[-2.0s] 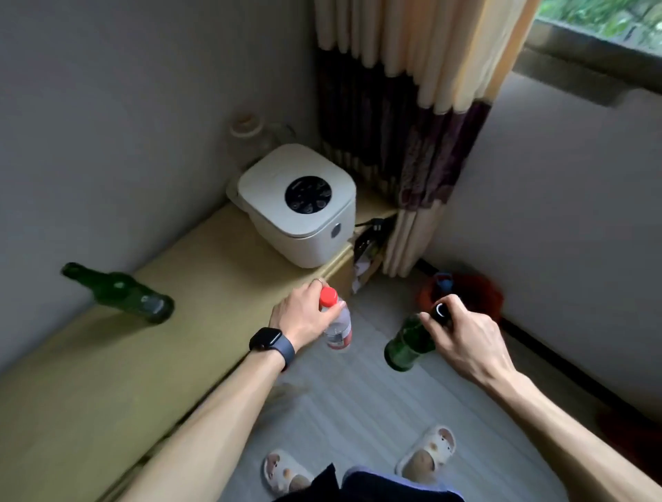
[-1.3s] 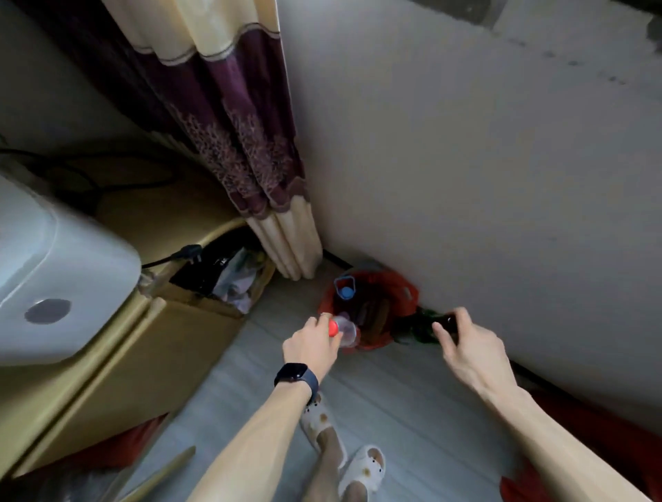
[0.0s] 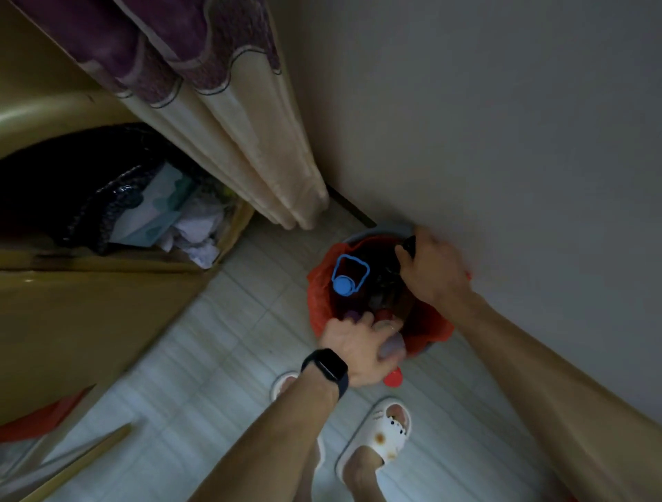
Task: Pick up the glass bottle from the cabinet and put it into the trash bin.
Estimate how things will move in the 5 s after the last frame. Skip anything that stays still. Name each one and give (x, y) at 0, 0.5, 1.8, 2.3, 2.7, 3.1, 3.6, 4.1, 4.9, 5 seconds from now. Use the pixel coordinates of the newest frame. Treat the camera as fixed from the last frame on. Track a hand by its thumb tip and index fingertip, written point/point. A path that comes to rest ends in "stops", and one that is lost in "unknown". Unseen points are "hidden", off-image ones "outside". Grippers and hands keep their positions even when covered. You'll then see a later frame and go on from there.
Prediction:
small clear plastic bottle with red cap: (390, 350) (380, 316) (379, 324) stops
green glass bottle: (391, 273) (383, 270) (389, 289) hidden hidden hidden hidden hidden hidden hidden
green glass bottle: hidden hidden hidden hidden hidden hidden hidden hidden (458, 429) (439, 381)
left hand: (401, 353)/(399, 318) (374, 324)/(375, 306) (328, 345)/(326, 307) unknown
right hand: (401, 245)/(417, 239) (385, 246)/(398, 237) (400, 342)/(386, 322) unknown

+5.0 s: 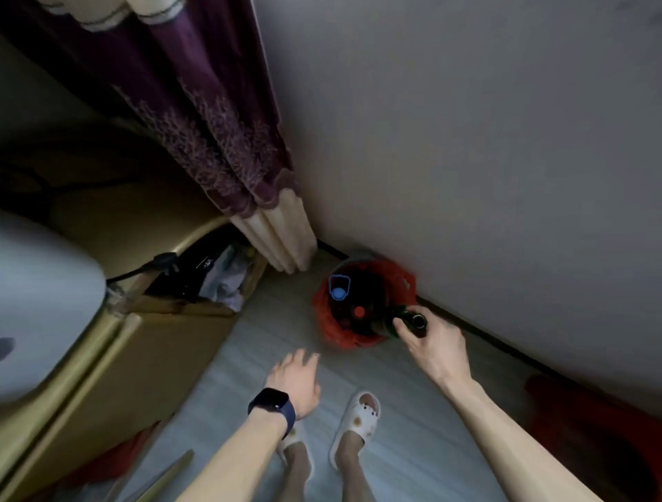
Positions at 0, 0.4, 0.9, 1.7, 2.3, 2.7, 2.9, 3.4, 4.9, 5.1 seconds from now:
green glass bottle: (397, 322) (387, 312) (388, 292) (379, 292) (390, 298) (380, 304) (384, 300) (386, 302) (371, 314) (370, 317)
left hand: (316, 380)/(316, 349) (332, 342)/(333, 322) (335, 336)/(336, 314) (348, 315)/(334, 296) (344, 302)/(340, 284) (343, 295)/(337, 279) (354, 315)/(353, 299) (379, 328)/(367, 325) (360, 318)/(344, 309) (356, 325)/(343, 309)
right hand: (396, 320)/(404, 311) (381, 305)/(387, 303) (388, 283)/(394, 285) (378, 279)/(385, 284) (397, 286)/(399, 296) (383, 295)/(389, 297) (383, 287)/(389, 293) (388, 288)/(393, 291) (369, 310)/(378, 305) (371, 317)/(380, 310)

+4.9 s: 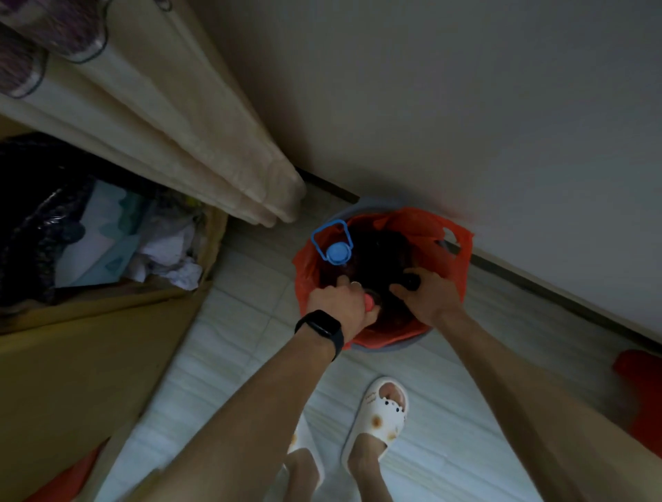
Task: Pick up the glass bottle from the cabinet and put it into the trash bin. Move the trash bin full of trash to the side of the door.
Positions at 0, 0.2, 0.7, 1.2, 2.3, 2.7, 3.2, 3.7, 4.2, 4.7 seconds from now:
left hand: (376, 303)/(350, 287) (371, 313)/(348, 285) (373, 369)/(365, 346) outside outside outside outside outside outside outside
right hand: (393, 285)/(407, 274) (395, 297)/(410, 282) (446, 391)/(448, 368) outside outside outside outside outside outside outside

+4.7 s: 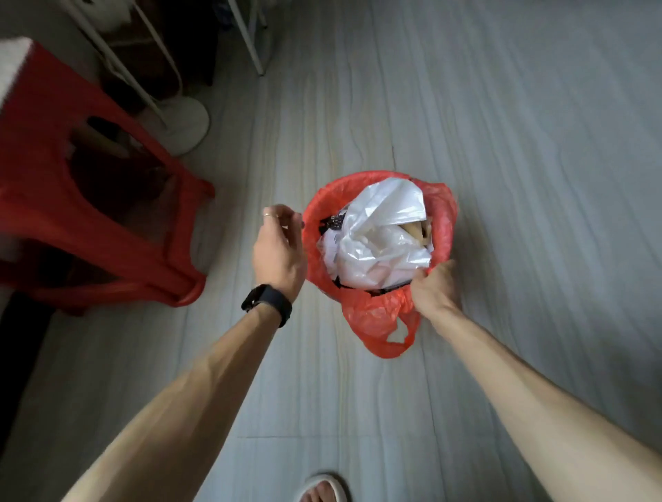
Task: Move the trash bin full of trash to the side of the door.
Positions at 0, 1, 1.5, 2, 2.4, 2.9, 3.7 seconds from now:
red-lined trash bin full of white wrappers: (378, 240) outside outside outside outside outside outside

